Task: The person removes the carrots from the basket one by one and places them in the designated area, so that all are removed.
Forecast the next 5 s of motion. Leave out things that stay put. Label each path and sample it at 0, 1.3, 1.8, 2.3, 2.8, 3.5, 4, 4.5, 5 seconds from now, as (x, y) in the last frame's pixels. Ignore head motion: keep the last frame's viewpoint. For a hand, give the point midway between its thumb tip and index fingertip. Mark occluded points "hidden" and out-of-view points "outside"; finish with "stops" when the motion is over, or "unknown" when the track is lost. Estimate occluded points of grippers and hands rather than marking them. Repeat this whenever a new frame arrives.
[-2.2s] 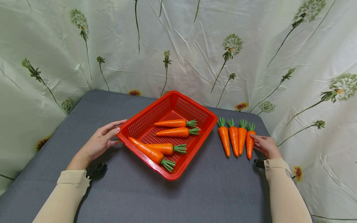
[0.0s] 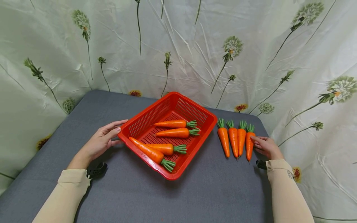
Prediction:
right hand: (253, 138) (252, 125) (243, 117) (234, 111) (222, 108) (203, 107) (194, 108) (188, 111) (185, 114)

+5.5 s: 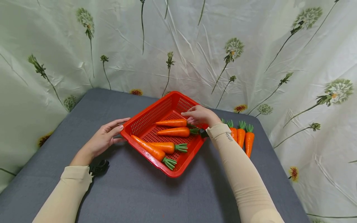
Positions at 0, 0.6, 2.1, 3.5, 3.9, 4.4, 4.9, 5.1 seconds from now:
orange toy carrot with green top: (176, 123) (176, 123) (176, 123) (175, 123) (175, 120) (175, 117) (175, 114) (175, 112)
right hand: (182, 115) (180, 118) (173, 119) (176, 123) (175, 120) (175, 118) (174, 116) (174, 115)

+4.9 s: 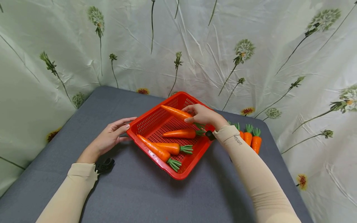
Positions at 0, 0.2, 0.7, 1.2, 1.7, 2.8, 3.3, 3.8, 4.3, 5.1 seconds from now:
orange toy carrot with green top: (182, 115) (182, 113) (186, 111) (195, 109) (202, 115) (209, 118) (213, 120) (217, 124) (223, 129) (231, 145)
right hand: (181, 117) (181, 116) (185, 114) (194, 114) (201, 117) (208, 120) (212, 122) (216, 127) (224, 131) (232, 147)

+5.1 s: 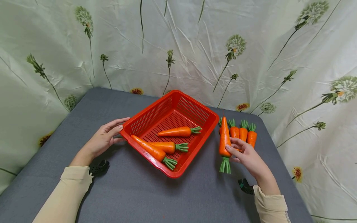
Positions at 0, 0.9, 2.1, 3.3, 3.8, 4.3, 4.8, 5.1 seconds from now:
orange toy carrot with green top: (225, 141) (230, 158) (233, 170) (236, 183) stops
right hand: (227, 143) (231, 161) (233, 172) (236, 185) stops

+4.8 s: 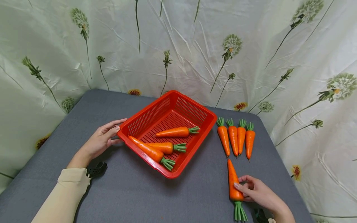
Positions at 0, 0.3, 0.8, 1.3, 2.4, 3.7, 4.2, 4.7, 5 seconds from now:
right hand: (236, 184) (236, 184) (239, 180) (239, 172) (228, 154) (218, 137) (212, 131) (204, 128) (198, 127)

